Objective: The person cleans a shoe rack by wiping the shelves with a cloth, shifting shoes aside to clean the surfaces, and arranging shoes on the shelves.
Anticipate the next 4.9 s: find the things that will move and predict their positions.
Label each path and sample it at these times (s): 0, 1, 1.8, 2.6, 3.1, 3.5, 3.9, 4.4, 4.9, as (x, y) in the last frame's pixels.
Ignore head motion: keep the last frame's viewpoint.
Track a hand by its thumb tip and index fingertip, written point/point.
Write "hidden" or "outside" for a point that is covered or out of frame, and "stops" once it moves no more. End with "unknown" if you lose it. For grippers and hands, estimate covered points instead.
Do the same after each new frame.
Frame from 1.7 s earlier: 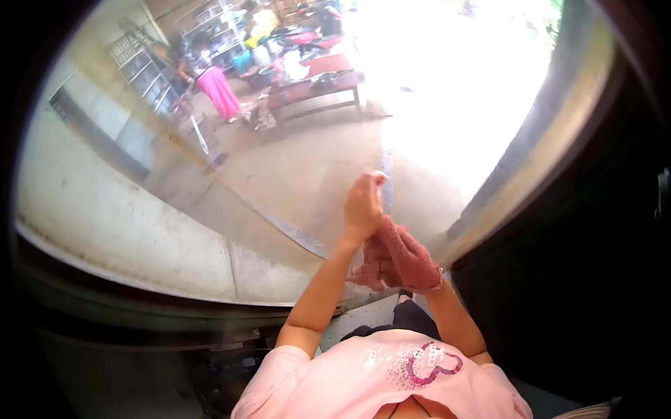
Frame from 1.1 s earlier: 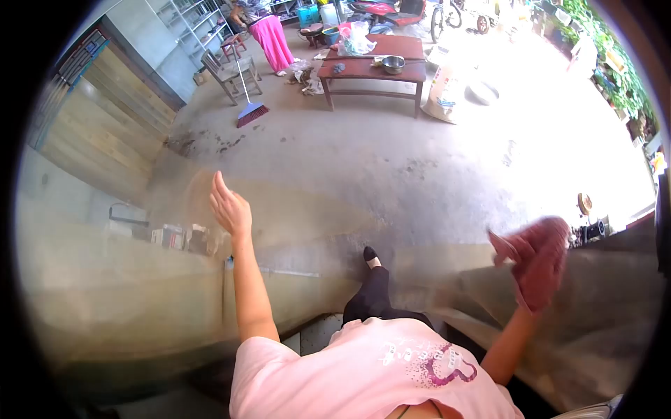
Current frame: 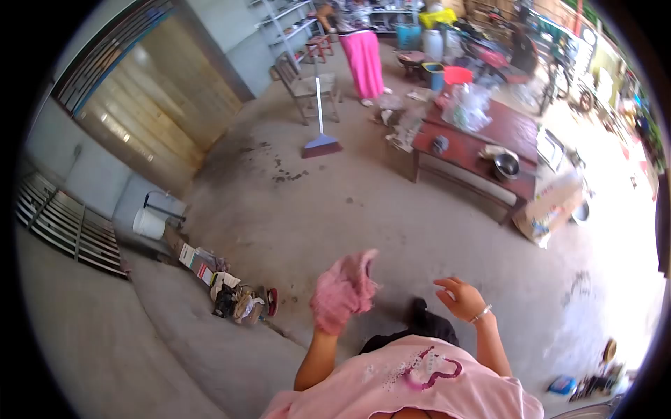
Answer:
pink cleaning cloth: (344, 290) (231, 184) (210, 188) (203, 119) (213, 103) (232, 78) (244, 62) (261, 46) (278, 35)
left hand: (375, 284)/(374, 274) (240, 179)/(238, 176) (219, 182)/(215, 185) (209, 117)/(205, 119) (218, 102)/(215, 104) (235, 78)/(232, 78) (248, 61)/(246, 62) (265, 45)/(262, 47) (280, 35)/(278, 35)
right hand: (438, 296)/(435, 286) (373, 206)/(375, 207) (275, 125)/(277, 128) (271, 115)/(272, 119) (260, 82)/(260, 84) (268, 100)/(270, 102) (285, 68)/(285, 70) (292, 53)/(294, 54) (307, 34)/(307, 36)

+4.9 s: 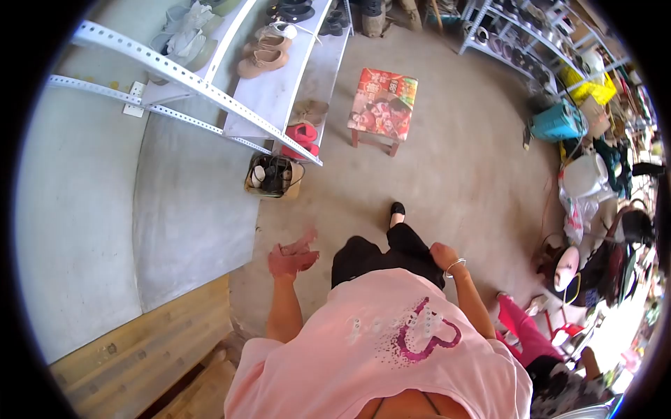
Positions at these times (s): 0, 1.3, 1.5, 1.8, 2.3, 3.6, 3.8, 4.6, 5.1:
pink cleaning cloth: (292, 256) (303, 206) (322, 195) (304, 114) (305, 63) (289, 73) (289, 73) (273, 47) (217, 88)
left hand: (302, 253)/(291, 247) (305, 193)/(301, 206) (322, 187)/(317, 196) (308, 127)/(302, 127) (353, 143)/(355, 147) (295, 114)/(287, 118) (281, 113)/(272, 119) (258, 127)/(258, 132) (262, 128)/(256, 136)
right hand: (432, 246)/(431, 249) (343, 124)/(340, 118) (329, 144)/(331, 143) (290, 122)/(293, 137) (309, 66)/(301, 71) (292, 72)/(286, 72) (293, 73)/(288, 73) (286, 58)/(273, 57) (219, 76)/(209, 76)

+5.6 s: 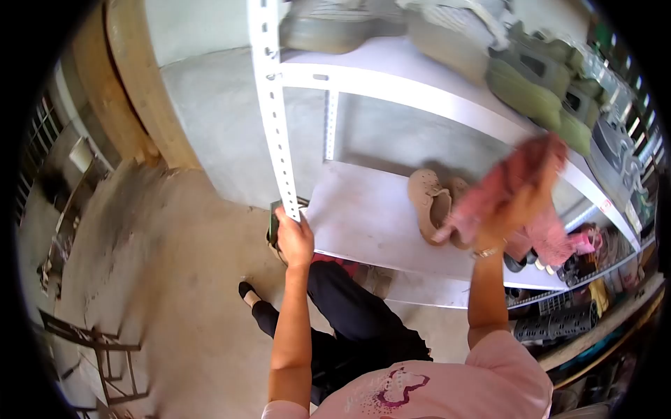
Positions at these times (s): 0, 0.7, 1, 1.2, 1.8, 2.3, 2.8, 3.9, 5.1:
pink cleaning cloth: (508, 194) (542, 212) (542, 210) (498, 158) (585, 239) (499, 180) (518, 179) (526, 199) (377, 134)
left hand: (300, 212)/(289, 207) (335, 74)/(317, 24) (337, 88)/(302, 50) (291, 95)/(265, 90) (290, 118)/(280, 122) (294, 119)/(283, 122) (292, 121)/(281, 126) (294, 121)/(283, 127) (296, 129)/(284, 125)
right hand: (514, 169)/(538, 149) (543, 189)/(579, 180) (550, 179)/(561, 169) (495, 165)/(505, 151) (597, 224)/(610, 218) (527, 173)/(529, 166) (530, 175)/(537, 168) (546, 183)/(547, 173) (406, 125)/(397, 105)

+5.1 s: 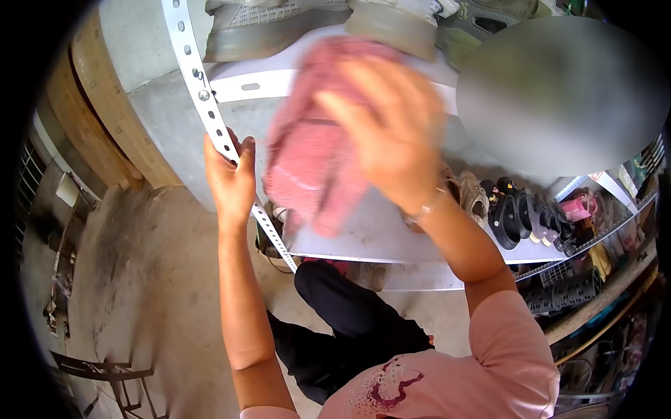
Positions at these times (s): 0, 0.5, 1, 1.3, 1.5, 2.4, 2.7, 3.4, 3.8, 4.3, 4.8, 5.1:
pink cleaning cloth: (317, 136) (373, 142) (227, 153) (191, 143) (138, 67) (209, 190) (339, 214) stops
left hand: (248, 141)/(235, 139) (255, 141)/(237, 144) (248, 144)/(233, 128) (253, 147)/(232, 127) (253, 148)/(233, 133) (180, 168)/(211, 135) (184, 163)/(240, 136) (223, 169)/(248, 184) stops
right hand: (349, 119)/(334, 100) (400, 110)/(384, 101) (237, 129)/(208, 108) (169, 77)/(145, 58) unknown

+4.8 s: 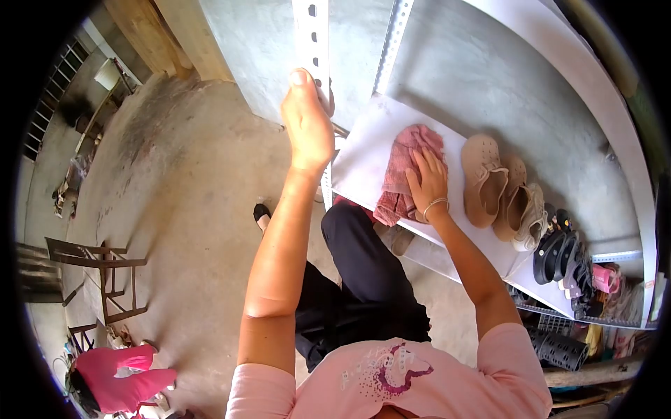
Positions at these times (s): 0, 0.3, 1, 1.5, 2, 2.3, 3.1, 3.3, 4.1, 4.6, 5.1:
pink cleaning cloth: (404, 171) (404, 170) (406, 170) (406, 170) (404, 172) (383, 143) (390, 163) (406, 167) (388, 171) (413, 169) (501, 295)
left hand: (292, 71)/(319, 101) (293, 71)/(321, 99) (291, 70)/(315, 99) (290, 71)/(314, 100) (291, 71)/(317, 98) (292, 73)/(317, 97) (329, 90)/(323, 88) (312, 75)/(329, 91) (324, 79)/(337, 93) (296, 71)/(324, 99) (298, 72)/(324, 93)
right hand: (411, 171)/(417, 152) (411, 171)/(417, 152) (410, 170)/(417, 152) (410, 171)/(417, 152) (421, 136)/(425, 131) (371, 101)/(378, 93) (375, 107)/(378, 95) (377, 103)/(381, 98) (372, 148)/(372, 122) (402, 164)/(408, 139) (513, 293)/(512, 281)

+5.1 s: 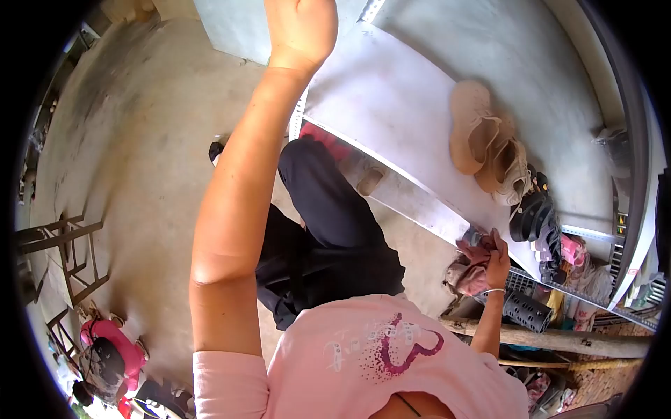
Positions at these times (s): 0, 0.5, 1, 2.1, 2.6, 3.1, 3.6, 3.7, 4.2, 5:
pink cleaning cloth: (479, 248) (399, 107) (370, 36) (339, 82) (339, 77) (333, 84) (357, 82) (382, 67) (398, 64) (372, 63)
left hand: outside outside outside outside outside outside outside outside (302, 84)/(285, 68) (307, 137)/(286, 119)
right hand: (492, 247)/(491, 234) (416, 155)/(421, 117) (336, 54)/(337, 36) (325, 111)/(318, 101) (318, 104)/(318, 95) (313, 111)/(312, 104) (361, 110)/(361, 105) (372, 90)/(375, 83) (379, 78)/(385, 70) (347, 92)/(349, 82)

